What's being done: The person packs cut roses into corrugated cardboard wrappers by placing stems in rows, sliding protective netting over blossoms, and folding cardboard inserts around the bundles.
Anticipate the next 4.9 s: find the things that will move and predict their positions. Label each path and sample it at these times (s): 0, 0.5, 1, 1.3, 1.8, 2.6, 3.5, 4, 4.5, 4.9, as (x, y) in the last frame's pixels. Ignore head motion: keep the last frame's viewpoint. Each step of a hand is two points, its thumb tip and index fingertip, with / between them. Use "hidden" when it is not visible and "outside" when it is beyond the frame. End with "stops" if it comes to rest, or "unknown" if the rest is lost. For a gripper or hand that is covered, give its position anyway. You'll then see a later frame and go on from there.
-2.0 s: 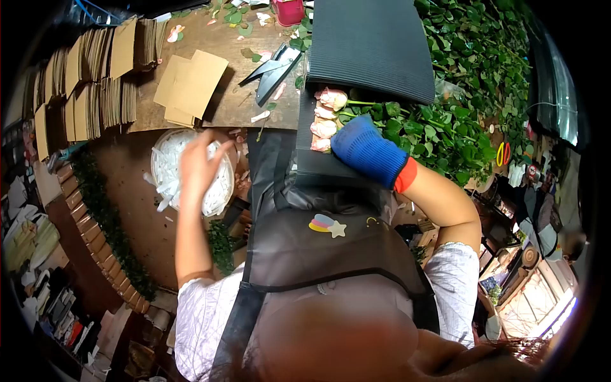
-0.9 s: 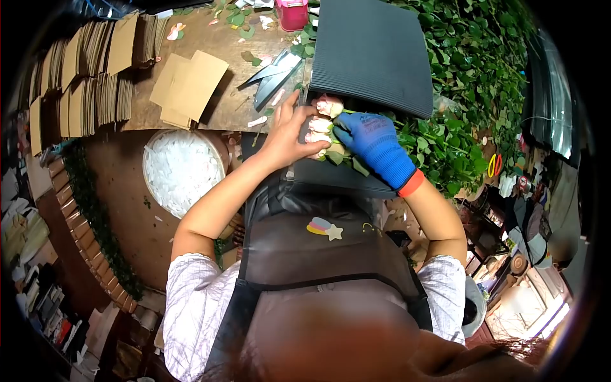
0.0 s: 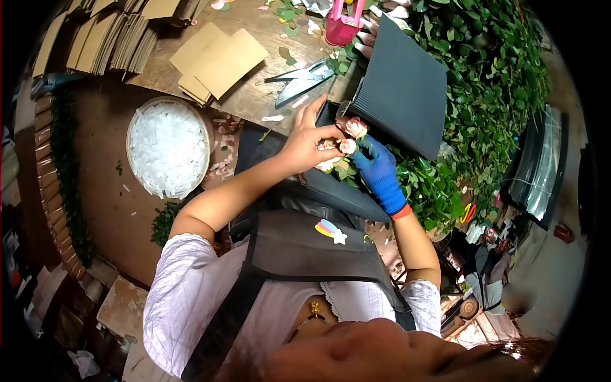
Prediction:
black corrugated wrapper sheet: (393, 110) (396, 111) (394, 108) (394, 108) (393, 107) (390, 111) (381, 108) stops
small pink rose: (347, 146) (349, 153) (348, 148) (408, 196) hidden hidden (401, 174) stops
rose with white netting: hidden hidden hidden hidden hidden hidden hidden hidden outside (442, 46)
left hand: (341, 154)/(342, 140) (339, 155)/(340, 142) (335, 156)/(332, 145) (338, 157)/(331, 146) (338, 154)/(324, 108) (340, 150)/(332, 129) (342, 136)/(339, 124) (339, 133)/(337, 117) stops
right hand: (352, 151)/(355, 142) (345, 165)/(351, 146) (346, 162)/(352, 145) (410, 208)/(420, 191) (358, 146)/(367, 143) (348, 155)/(357, 152) (417, 175)/(422, 170) (467, 109)/(472, 100) (502, 88)/(503, 79) (483, 89)/(481, 85)

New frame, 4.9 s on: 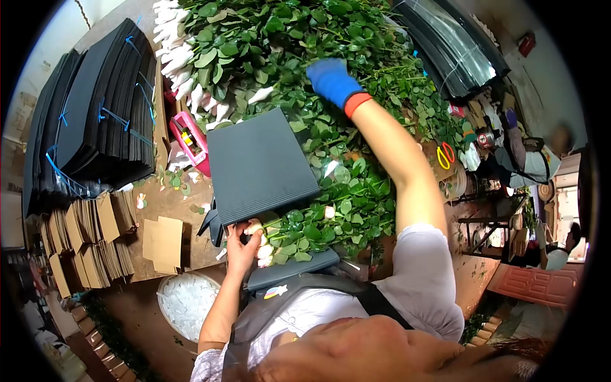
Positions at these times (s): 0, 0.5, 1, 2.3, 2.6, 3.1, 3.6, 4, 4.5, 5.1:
pale pink long-stemmed rose: hidden (228, 14) (255, 125) (257, 221) (267, 228) (251, 225) (248, 230) (282, 244) (225, 73) (232, 65)
white net sleeve: hidden (224, 12) (248, 131) (388, 316) stops
right hand: (317, 78)/(315, 75) (325, 48)/(326, 44) (390, 111)/(374, 91) (360, 201)/(343, 190) (311, 235)/(305, 219) (276, 227)/(266, 216) (356, 205)/(351, 186) (398, 216)/(390, 201) (345, 52)/(342, 48) (319, 69)/(316, 64)

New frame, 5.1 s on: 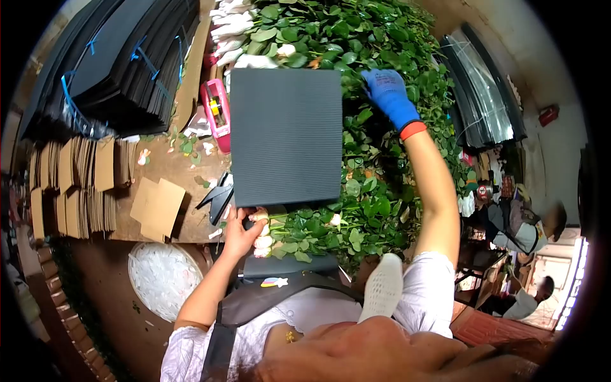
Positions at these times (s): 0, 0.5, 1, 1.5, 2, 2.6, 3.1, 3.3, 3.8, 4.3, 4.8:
black corrugated wrapper sheet: (286, 167) (294, 163) (288, 176) (286, 164) (288, 170) (280, 175) (288, 172) (289, 172) (289, 174) (286, 170) (291, 242)
pink long-stemmed rose: hidden (293, 17) (238, 42) (250, 242) (262, 216) (264, 213) (259, 211) (256, 213) (258, 214) (258, 212) hidden
white net sleeve: hidden (287, 16) (235, 39) (249, 240) (268, 207) (265, 211) (213, 158) stops
left hand: (264, 223)/(257, 211) (263, 222)/(257, 210) (264, 222)/(257, 205) (263, 223)/(255, 206) (264, 221)/(253, 202) (243, 215)/(242, 216) (266, 222)/(254, 204) (266, 221)/(253, 201) (265, 224)/(258, 210) (265, 223)/(260, 208) (248, 226)/(249, 214)
right hand: (366, 85)/(365, 79) (408, 74)/(410, 63) (379, 49)/(379, 30) (379, 217)/(363, 197) (284, 236)/(280, 213) (286, 212)/(296, 206) (285, 223)/(290, 208) (274, 236)/(269, 217) (279, 222)/(269, 206) (348, 175)/(345, 166) (307, 239)/(303, 207)

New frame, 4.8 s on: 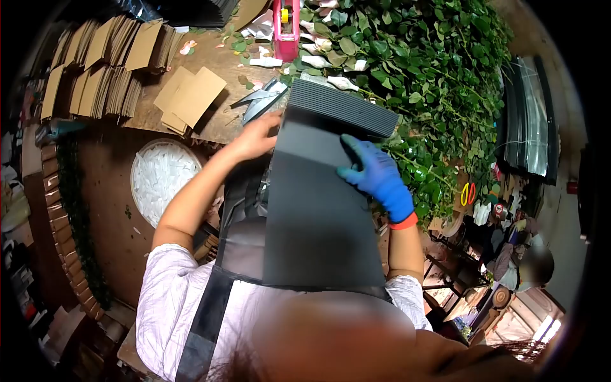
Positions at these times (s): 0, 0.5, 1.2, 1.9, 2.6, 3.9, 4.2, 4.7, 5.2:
black corrugated wrapper sheet: (325, 167) (332, 150) (338, 134) (347, 138) (345, 150) (344, 143) stops
brown cardboard insert: (199, 96) (199, 96) (194, 99) (310, 150) (310, 142) (314, 134) stops
rose with white netting: hidden hidden hidden hidden (349, 82) (303, 169) stops
rose with white netting: hidden hidden hidden hidden hidden (355, 67) (344, 32) (315, 40) hidden
left hand: (284, 137)/(288, 125) (312, 175)/(334, 143) (314, 164)/(336, 144) (311, 167)/(324, 141) (303, 162)/(305, 155) (298, 178)/(308, 164) stops
right hand: (344, 168)/(350, 135) (326, 199)/(322, 166) (197, 99)/(191, 89) (316, 154)/(317, 156) (418, 78)/(422, 71) (408, 63)/(402, 49) (425, 62)/(422, 50) (412, 66)/(411, 59) (464, 83)/(467, 69)

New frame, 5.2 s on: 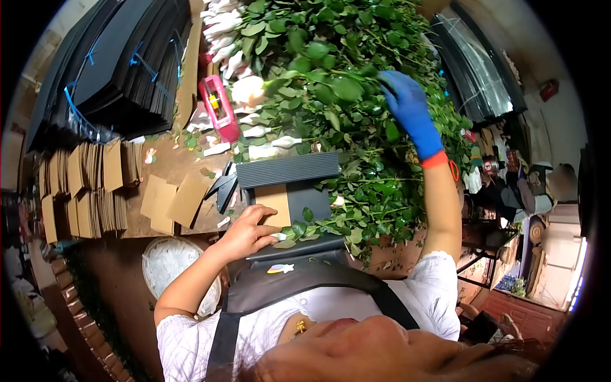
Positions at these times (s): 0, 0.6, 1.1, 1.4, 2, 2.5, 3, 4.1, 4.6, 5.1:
black corrugated wrapper sheet: (301, 196) (299, 197) (298, 196) (299, 195) (300, 189) (293, 184) (289, 176) (289, 176) (287, 179) (290, 175)
cream pink rose: (248, 91) (266, 94) (263, 115) (263, 115) (263, 115) (263, 115) (263, 115) hidden hidden hidden
rose with white netting: (285, 141) (285, 141) (285, 141) (294, 80) (273, 227) (276, 226) (269, 222) (275, 226) (271, 223) (267, 222)
rose with white netting: hidden hidden (258, 127) (258, 127) (258, 127) (247, 95) (264, 201) (269, 208) (266, 211) (264, 209)
rose with white netting: hidden hidden hidden hidden (288, 147) (288, 147) (288, 147) (248, 124) (247, 153) (265, 199)
left hand: (275, 242)/(278, 229) (274, 242)/(278, 229) (275, 243)/(278, 231) (274, 243)/(277, 230) (275, 243)/(278, 221) (274, 233)/(279, 222) (275, 229)/(260, 191) (277, 217)/(273, 208) (273, 215)/(270, 208) (273, 216)/(269, 192)
right hand: (382, 87)/(378, 73) (351, 100)/(349, 93) (364, 130)/(361, 124) (386, 110)/(384, 96) (384, 205)/(380, 195) (360, 103)/(356, 89) (389, 204)/(372, 194) (373, 114)/(374, 103) (410, 151)/(412, 140) (387, 195)/(382, 183)

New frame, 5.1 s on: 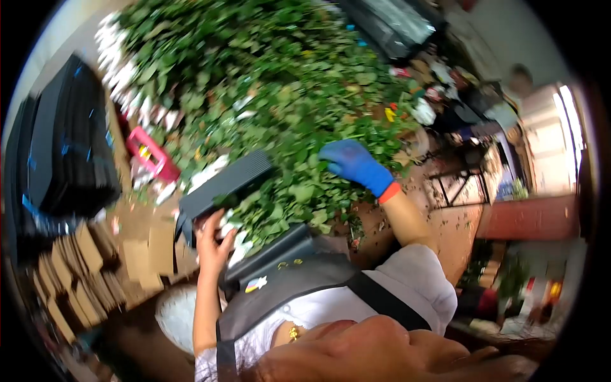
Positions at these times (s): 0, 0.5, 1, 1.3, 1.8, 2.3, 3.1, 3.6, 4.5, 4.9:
cream pink rose: hidden hidden (243, 103) (185, 103) (183, 129) stops
rose with white netting: hidden hidden hidden hidden (222, 160) (222, 160) (207, 147) (175, 182) (223, 208) (218, 211)
left hand: (234, 232)/(220, 212) (233, 232)/(220, 213) (233, 231)/(219, 213) (233, 232)/(220, 211) (233, 231)/(219, 211) (233, 232)/(219, 212) (234, 232)/(219, 212) (233, 231)/(218, 213) (232, 229)/(218, 220) (223, 221)/(211, 221)
right hand: (332, 164)/(322, 156) (312, 154)/(308, 150) (368, 96)/(364, 87) (312, 57)/(304, 48) (279, 101)/(277, 100) (266, 87)/(263, 81) (289, 118)/(288, 113) (271, 109)/(259, 103) (247, 201)/(250, 189) (238, 208)/(243, 198)

